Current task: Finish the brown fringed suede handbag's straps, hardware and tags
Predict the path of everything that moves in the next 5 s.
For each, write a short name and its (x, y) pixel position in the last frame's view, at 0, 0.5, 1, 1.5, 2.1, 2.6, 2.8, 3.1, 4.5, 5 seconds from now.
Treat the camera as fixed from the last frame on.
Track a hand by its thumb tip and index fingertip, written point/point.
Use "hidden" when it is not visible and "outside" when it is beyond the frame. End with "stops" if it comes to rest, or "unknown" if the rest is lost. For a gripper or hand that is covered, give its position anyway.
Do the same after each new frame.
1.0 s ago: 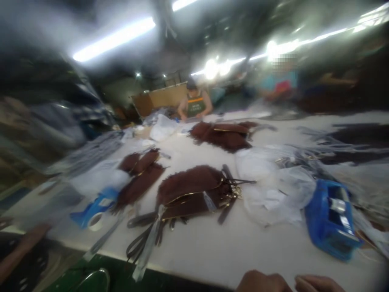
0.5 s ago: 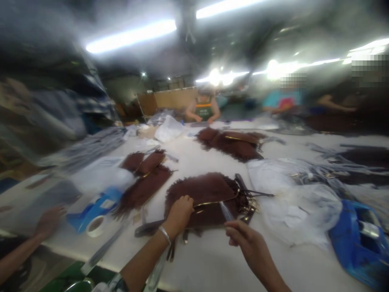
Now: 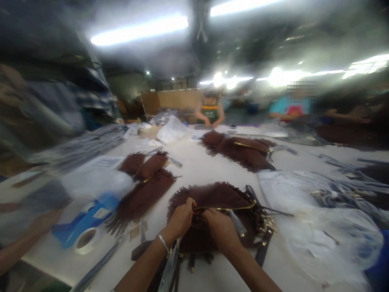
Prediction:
left hand: (188, 213)/(195, 207) (194, 215)/(199, 210) (191, 220)/(198, 213) (192, 217)/(196, 213) (187, 224)/(196, 217) (191, 222)/(197, 218) (194, 219)/(196, 223) (192, 218)/(195, 222) (290, 199)/(292, 202) (341, 200)/(336, 197)
right hand: (207, 219)/(204, 220) (205, 217)/(202, 220) (206, 220)/(202, 222) (204, 217)/(201, 220) (202, 219)/(198, 220) (204, 219)/(201, 222) (204, 220)/(201, 222) (216, 227)/(211, 226) unknown

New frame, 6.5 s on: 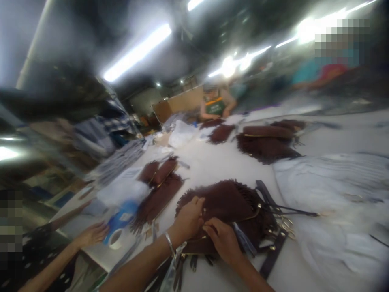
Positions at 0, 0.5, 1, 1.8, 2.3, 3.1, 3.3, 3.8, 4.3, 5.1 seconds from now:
brown fringed suede handbag: (218, 209) (221, 207) (222, 207) (222, 206) (222, 205) (222, 206) (221, 207) (215, 208) (209, 209) (208, 209)
coiled strap wrapped in plastic: (180, 220) (186, 216) (192, 213) (194, 216) hidden hidden hidden (183, 212) (181, 215) (183, 217)
left hand: (198, 219)/(205, 201) (199, 225)/(203, 213) (194, 216)/(197, 213) (200, 219)/(201, 217) (201, 218)/(202, 214) (203, 213)/(203, 213) (201, 215)/(201, 218) (198, 222)/(200, 222) (196, 222)/(200, 224) (199, 227)/(203, 228)
right hand: (208, 225)/(207, 231) (210, 222)/(208, 226) (208, 221)/(207, 228) (208, 218)/(205, 223) (209, 218)/(204, 222) (209, 223)/(210, 230) (207, 229)/(208, 233) (205, 228)/(203, 231) (201, 224)/(202, 227) (201, 227)/(206, 230)

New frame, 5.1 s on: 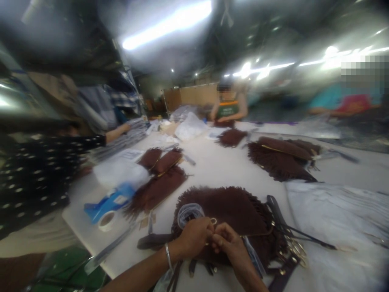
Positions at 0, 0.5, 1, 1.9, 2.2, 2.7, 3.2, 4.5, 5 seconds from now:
brown fringed suede handbag: (224, 216) (225, 213) (225, 214) (221, 218) (217, 220) (208, 228) (214, 225) (221, 221) (220, 219)
coiled strap wrapped in plastic: (190, 217) (192, 215) (193, 218) (191, 217) (191, 215) (203, 258) outside (215, 238) hidden
left hand: (209, 233)/(212, 235) (211, 234)/(215, 236) (212, 234)/(216, 236) (211, 234)/(215, 237) (184, 211)/(186, 202) (195, 261)/(193, 248) (203, 237)/(202, 230) (196, 218)/(200, 219) (201, 228)/(205, 229)
right hand: (214, 234)/(216, 238) (216, 234)/(218, 239) (217, 235)/(219, 240) (215, 237)/(218, 241) (213, 240)/(215, 240) (208, 270)/(205, 258) (225, 290)/(223, 274) (216, 237)/(217, 226) (210, 233)/(216, 222)

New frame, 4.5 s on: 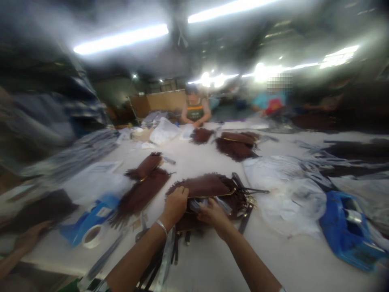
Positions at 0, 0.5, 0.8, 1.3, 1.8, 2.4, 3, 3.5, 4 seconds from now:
brown fringed suede handbag: (202, 193) (201, 193) (202, 193) (199, 196) (198, 198) (196, 198) (196, 199) (199, 197) (197, 201)
left hand: (184, 197)/(187, 197) (188, 202)/(191, 202) (189, 207)/(193, 206) (204, 217)/(201, 213) (212, 205)/(223, 200) (217, 204)/(224, 199) (214, 201)/(219, 197) (183, 211)/(183, 200) (175, 243)/(175, 246)
right hand: (200, 203)/(200, 199) (196, 205)/(199, 198) (194, 209)/(192, 208) (223, 208)/(226, 207) (221, 208)/(222, 210) (214, 211)/(215, 214) (192, 220)/(192, 221) (216, 210)/(214, 198) (217, 203)/(215, 200)

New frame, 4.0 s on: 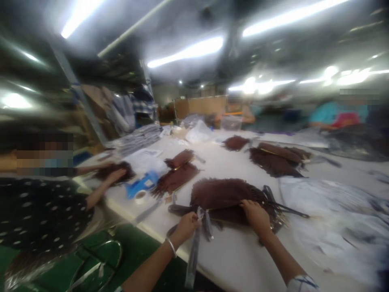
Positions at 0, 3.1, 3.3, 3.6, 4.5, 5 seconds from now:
brown paper hang tag: hidden outside outside (315, 247) (220, 265) (225, 235)
right hand: (243, 205)/(242, 203) outside outside (321, 238)/(311, 235) (225, 265)/(218, 262) (218, 224)/(217, 227)

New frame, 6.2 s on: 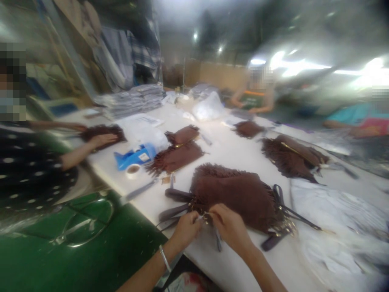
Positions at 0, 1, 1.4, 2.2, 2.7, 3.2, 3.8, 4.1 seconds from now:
brown paper hang tag: hidden hidden hidden hidden (210, 220) (207, 219) (210, 228) (213, 225)
left hand: (203, 219)/(202, 227) (204, 215)/(204, 219) (206, 217)/(210, 221) (197, 199)/(201, 205) (207, 210)/(206, 211) (204, 210)/(202, 213) (204, 214)/(206, 214) (200, 217)/(207, 216)
right hand: (214, 214)/(212, 218) (211, 213)/(208, 218) (211, 213)/(209, 219) (206, 207)/(202, 211) (209, 208)/(207, 212) (210, 207)/(206, 210) (226, 225)/(225, 225) (217, 230)/(215, 236)

